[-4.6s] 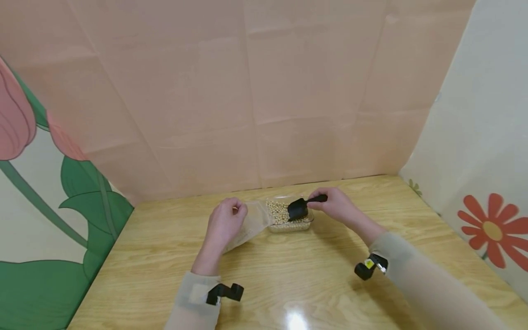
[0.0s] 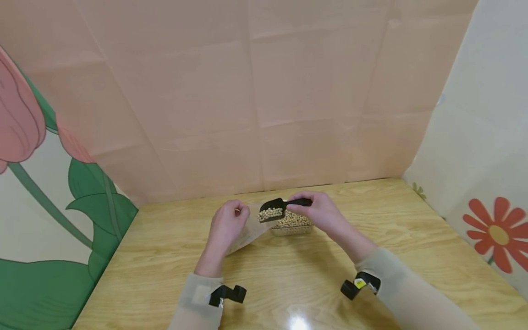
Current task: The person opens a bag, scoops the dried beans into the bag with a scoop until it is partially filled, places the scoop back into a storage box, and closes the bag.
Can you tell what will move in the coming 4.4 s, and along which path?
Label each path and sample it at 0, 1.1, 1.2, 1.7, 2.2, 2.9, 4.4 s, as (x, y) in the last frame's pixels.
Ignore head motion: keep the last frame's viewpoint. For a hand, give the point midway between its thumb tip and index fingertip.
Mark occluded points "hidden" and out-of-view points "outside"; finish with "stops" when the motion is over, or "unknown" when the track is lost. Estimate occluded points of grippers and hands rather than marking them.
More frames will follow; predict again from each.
black plastic scoop: (279, 207) (290, 202) (294, 201) (307, 199) (312, 199) (309, 203) (298, 213)
right hand: (296, 205) (310, 199) (313, 198) (326, 196) (330, 197) (325, 199) (314, 209)

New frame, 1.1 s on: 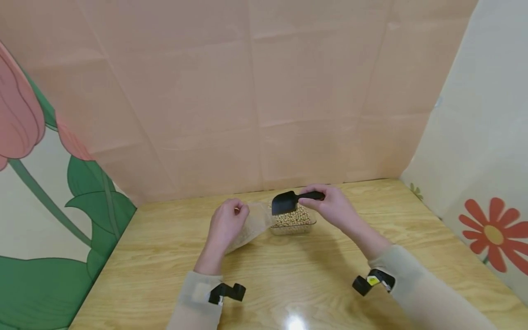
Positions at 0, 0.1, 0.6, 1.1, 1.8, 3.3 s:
black plastic scoop: (290, 201) (294, 201) (306, 198) (311, 199) (308, 203) (297, 212)
right hand: (309, 198) (312, 198) (324, 195) (329, 196) (324, 199) (313, 209)

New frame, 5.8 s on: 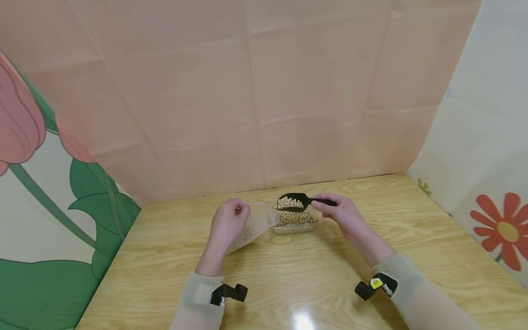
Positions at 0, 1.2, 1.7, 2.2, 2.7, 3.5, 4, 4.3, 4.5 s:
black plastic scoop: (299, 202) (281, 209) (278, 208) (279, 206) (295, 198) (313, 199) (313, 204) stops
right hand: (322, 200) (301, 205) (297, 207) (296, 205) (314, 196) (329, 195) (329, 200) (327, 201) (325, 202)

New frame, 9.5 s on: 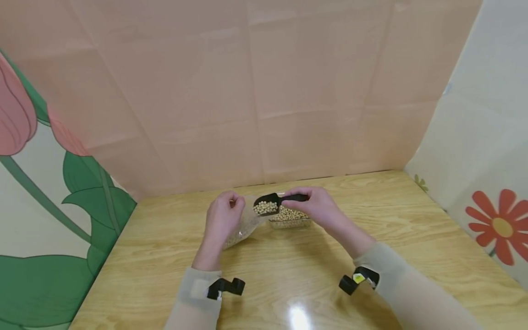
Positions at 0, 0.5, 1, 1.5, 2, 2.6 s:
black plastic scoop: (273, 203) (272, 201) (278, 196) (298, 191) (312, 193) (311, 195)
right hand: (292, 200) (289, 199) (297, 194) (318, 189) (328, 189) (327, 191)

